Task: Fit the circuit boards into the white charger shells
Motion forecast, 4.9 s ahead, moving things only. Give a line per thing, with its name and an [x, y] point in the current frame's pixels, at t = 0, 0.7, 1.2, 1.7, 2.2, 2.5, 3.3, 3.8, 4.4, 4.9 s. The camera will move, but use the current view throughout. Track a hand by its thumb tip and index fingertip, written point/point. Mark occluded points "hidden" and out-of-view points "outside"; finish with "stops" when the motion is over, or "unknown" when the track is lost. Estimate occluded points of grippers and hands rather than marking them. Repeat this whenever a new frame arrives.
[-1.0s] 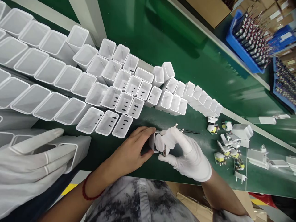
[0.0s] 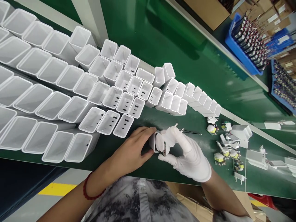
white charger shell: [154, 142] [154, 142] [154, 143] [155, 143] [156, 146] [154, 144] [157, 145] [153, 143] [190, 132] [185, 109]
circuit board with white plug cap: [164, 141] [164, 142] [163, 142] [160, 143] [159, 138] [156, 138] [148, 146] [146, 143] [203, 116] [199, 88]
left hand: [150, 147]/[157, 130] [150, 148]/[157, 130] [150, 147]/[158, 130] [150, 147]/[159, 132] [154, 147]/[161, 132] [148, 152]/[157, 135] [147, 146]/[152, 135] [150, 146]/[151, 135] [155, 152]/[158, 148] [153, 155]/[158, 152]
right hand: [163, 152]/[175, 127] [163, 152]/[172, 129] [164, 151]/[168, 129] [161, 150]/[159, 126] [157, 154]/[159, 138] [157, 147]/[157, 133] [155, 145]/[153, 133] [165, 144]/[162, 129] [207, 127]/[197, 122] [195, 112]/[195, 85]

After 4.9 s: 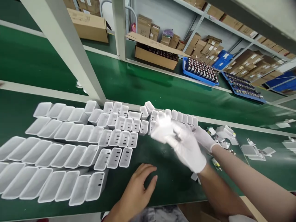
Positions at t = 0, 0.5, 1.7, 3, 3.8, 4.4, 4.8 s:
white charger shell: [162, 133] [155, 90] [186, 115] stops
circuit board with white plug cap: [163, 120] [154, 80] [187, 111] stops
white charger shell: [126, 157] [126, 157] [130, 157] [150, 168] stops
circuit board with white plug cap: [81, 86] hidden [108, 87] [173, 167] [154, 166] stops
left hand: [154, 176]/[158, 172] [150, 190]/[156, 179] [123, 165]/[130, 164] [154, 176]/[147, 153] [151, 173]/[150, 155] [149, 173]/[150, 155] [148, 173]/[150, 154]
right hand: [162, 135]/[158, 121] [159, 89]/[160, 85] [112, 92]/[116, 91] [175, 169]/[166, 154] [155, 171]/[160, 164] unknown

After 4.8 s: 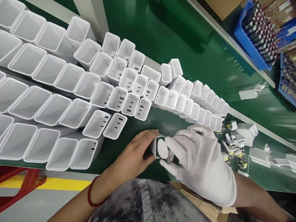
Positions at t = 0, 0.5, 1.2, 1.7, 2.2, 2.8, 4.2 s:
white charger shell: [157, 147] [157, 147] [157, 148] [166, 161] [170, 162] [172, 160] [177, 157]
circuit board with white plug cap: [164, 149] [163, 149] [169, 146] [175, 156] [173, 153] [174, 150] [182, 148]
left hand: [153, 152]/[162, 134] [152, 151]/[161, 133] [156, 154]/[163, 136] [164, 172]/[168, 145] [164, 155]/[170, 140] [165, 153]/[171, 140] [179, 154]/[176, 142]
right hand: [165, 154]/[172, 150] [163, 151]/[169, 147] [175, 169]/[176, 147] [166, 168]/[163, 136] [168, 163]/[162, 138] [173, 155]/[166, 135] [173, 164]/[180, 138]

